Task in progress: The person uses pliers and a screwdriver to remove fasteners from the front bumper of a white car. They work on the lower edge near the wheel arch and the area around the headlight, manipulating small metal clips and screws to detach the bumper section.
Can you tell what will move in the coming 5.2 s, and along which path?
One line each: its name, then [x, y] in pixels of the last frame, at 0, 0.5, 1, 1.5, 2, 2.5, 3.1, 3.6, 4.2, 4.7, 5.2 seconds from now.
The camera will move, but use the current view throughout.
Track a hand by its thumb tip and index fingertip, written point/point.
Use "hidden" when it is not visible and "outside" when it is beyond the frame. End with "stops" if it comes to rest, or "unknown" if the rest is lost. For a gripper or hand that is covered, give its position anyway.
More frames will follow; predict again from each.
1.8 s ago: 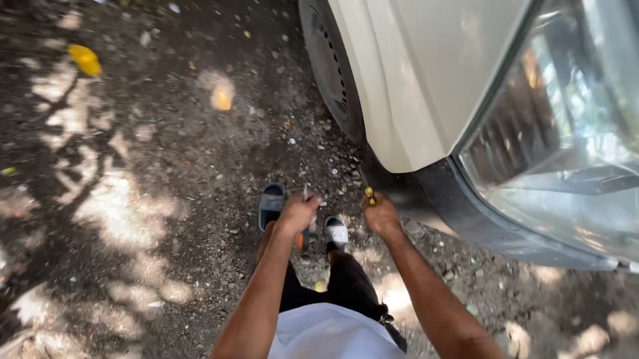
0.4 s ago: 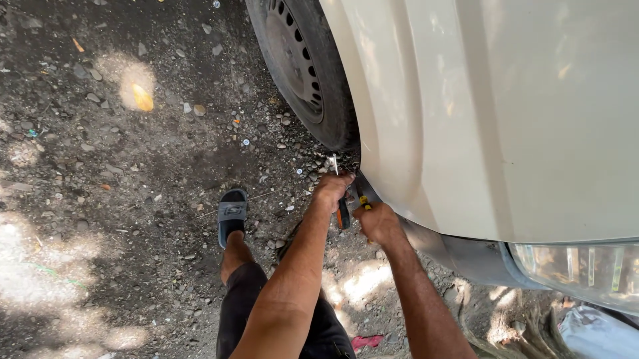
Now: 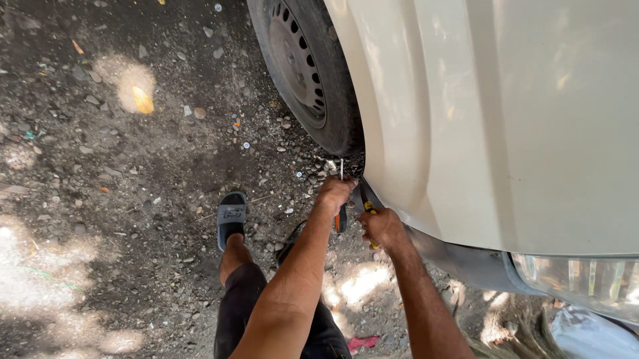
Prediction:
yellow-handled needle-nose pliers: [369, 208] [367, 209] [365, 204] [354, 194] [347, 201] [340, 207] [340, 203] [339, 209] [333, 211] [336, 208] [304, 212]
black and orange screwdriver: [341, 196] [340, 198] [345, 184] [333, 186] [336, 228] [327, 223] [331, 181] [334, 187] [333, 183] [333, 181] [293, 172]
left hand: [357, 180]/[353, 182] [355, 183]/[353, 186] [357, 188]/[356, 190] [342, 194]/[340, 203] [349, 198]/[355, 208] [341, 197]/[343, 208] [336, 196]/[339, 192] [338, 195]/[336, 193] [337, 193]/[334, 192] [338, 189]/[336, 192] [298, 176]/[293, 176]
right hand: [361, 214]/[364, 225] [361, 213]/[362, 223] [360, 208]/[356, 215] [348, 211]/[348, 211] [338, 217]/[340, 220] [333, 211]/[335, 213] [335, 207]/[329, 211] [338, 209]/[332, 213] [331, 196]/[327, 205] [331, 198]/[331, 206] [303, 218]/[306, 220]

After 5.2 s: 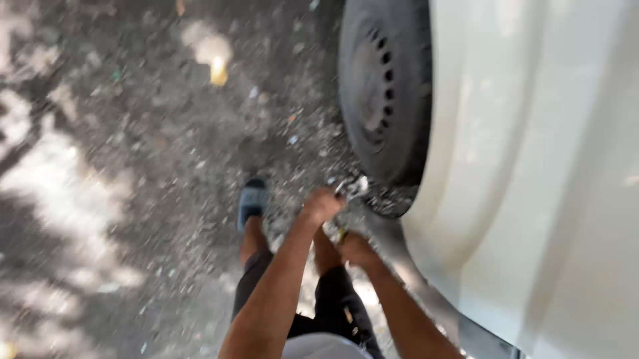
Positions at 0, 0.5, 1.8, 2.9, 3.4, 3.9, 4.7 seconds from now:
yellow-handled needle-nose pliers: [342, 235] [342, 245] outside outside outside outside hidden
black and orange screwdriver: [337, 190] [356, 170] hidden hidden hidden hidden hidden
left hand: [343, 196]/[336, 194] [364, 180]/[359, 179] outside/[362, 346] outside outside outside [535, 288]/[513, 284]
right hand: [341, 242]/[343, 244] [335, 254]/[337, 254] [400, 314]/[382, 294] outside outside outside outside

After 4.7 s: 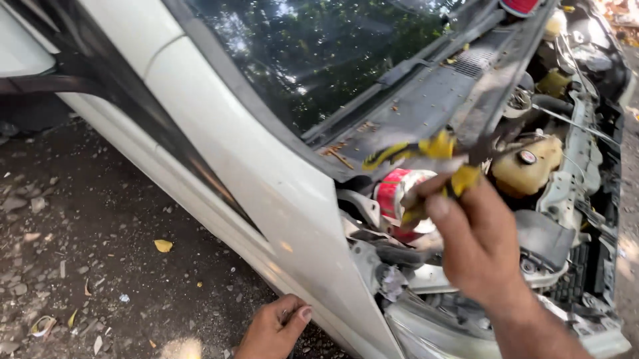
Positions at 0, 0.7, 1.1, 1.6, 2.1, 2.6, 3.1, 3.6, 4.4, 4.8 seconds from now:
yellow-handled needle-nose pliers: [451, 162] [432, 156] [409, 112] hidden hidden hidden hidden [419, 80] stops
black and orange screwdriver: hidden hidden hidden [301, 331] outside outside outside outside outside outside
left hand: [307, 311]/[310, 314] [284, 302]/[288, 302] [274, 297]/[276, 312] [314, 287]/[322, 304] outside outside outside outside outside outside
right hand: [443, 202]/[431, 198] [417, 183]/[414, 177] [425, 127]/[431, 98] outside/[330, 327] outside outside outside outside outside outside

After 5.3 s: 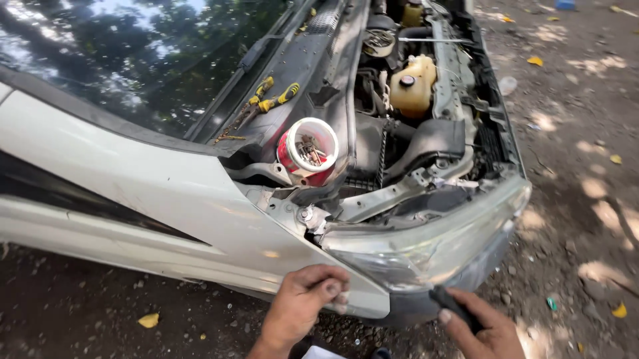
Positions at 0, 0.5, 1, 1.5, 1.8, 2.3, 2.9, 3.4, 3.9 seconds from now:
black and orange screwdriver: [439, 295] [371, 123] [329, 89] [310, 89] stops
small metal clip: [333, 315] [309, 284] [295, 299] [313, 285] [311, 285] [311, 282] [301, 250] [312, 230] [322, 231]
small metal screw: hidden hidden hidden hidden hidden hidden [329, 117] [327, 230] [326, 230]
left hand: [338, 284]/[345, 280] [304, 289]/[306, 276] [279, 302]/[289, 290] [304, 283]/[308, 281] [301, 286]/[305, 282] [302, 283]/[305, 278] [290, 254]/[293, 248] [309, 238]/[311, 235] [318, 236]/[319, 233]
right hand: [443, 319]/[441, 297] [383, 146]/[386, 124] [337, 112]/[335, 92] [325, 109]/[319, 101] [327, 129]/[334, 130] [326, 135]/[334, 133] [332, 114]/[336, 112] [339, 232]/[326, 225] [337, 231]/[326, 223]

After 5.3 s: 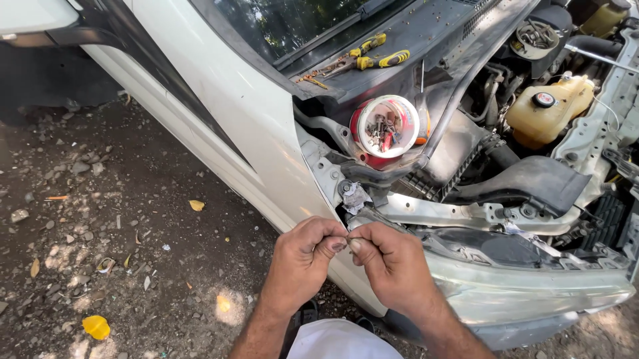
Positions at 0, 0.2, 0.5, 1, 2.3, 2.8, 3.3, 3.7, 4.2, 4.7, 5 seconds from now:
small metal clip: [346, 238] [338, 237] [336, 239] [346, 236] [361, 246] [337, 244] [307, 253] [327, 268] [340, 271] [342, 269] [336, 273]
small metal screw: [349, 239] [343, 236] [347, 246] [351, 240] [364, 248] [342, 247] [310, 261] [331, 273] [342, 275] [345, 273] [338, 283]
left hand: [343, 239]/[342, 232] [331, 236]/[333, 231] [324, 235]/[336, 231] [339, 236]/[344, 232] [355, 243]/[354, 238] [333, 243]/[336, 245] [301, 246]/[310, 254] [325, 265]/[330, 267] [341, 270]/[339, 269] [337, 265]/[340, 266] [329, 264]/[342, 268]
right hand: [353, 243]/[350, 239] [352, 240]/[343, 242] [362, 252]/[352, 243] [361, 251]/[354, 238] [366, 255]/[363, 256] [349, 256]/[338, 258] [315, 272]/[306, 267] [333, 283]/[330, 276] [345, 284]/[348, 282] [347, 280]/[344, 275] [343, 293]/[340, 285]

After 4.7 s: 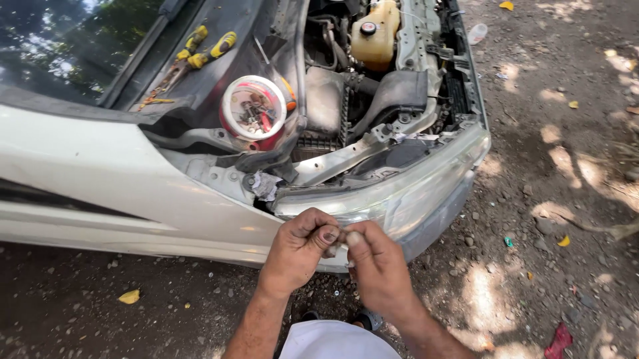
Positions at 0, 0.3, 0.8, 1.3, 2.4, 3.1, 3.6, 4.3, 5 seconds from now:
small metal clip: [339, 232] [338, 238] [341, 236] [345, 238] [344, 225] [366, 173] [367, 164] [344, 185] [338, 195]
small metal screw: [344, 234] [345, 241] [347, 241] [349, 241] [348, 227] [368, 175] [368, 166] [348, 187] [344, 193]
left hand: [334, 231]/[337, 232] [327, 234]/[340, 231] [334, 236]/[342, 231] [341, 232]/[342, 233] [346, 218]/[340, 219] [366, 173]/[362, 178] [364, 161]/[358, 170] [343, 180]/[338, 189] [328, 186]/[338, 202]
right hand: [349, 238]/[344, 238] [355, 245]/[348, 242] [354, 250]/[349, 239] [353, 248]/[352, 235] [354, 228]/[353, 224] [376, 174]/[373, 174] [378, 175]/[373, 165] [355, 193]/[353, 190] [350, 203]/[347, 190]

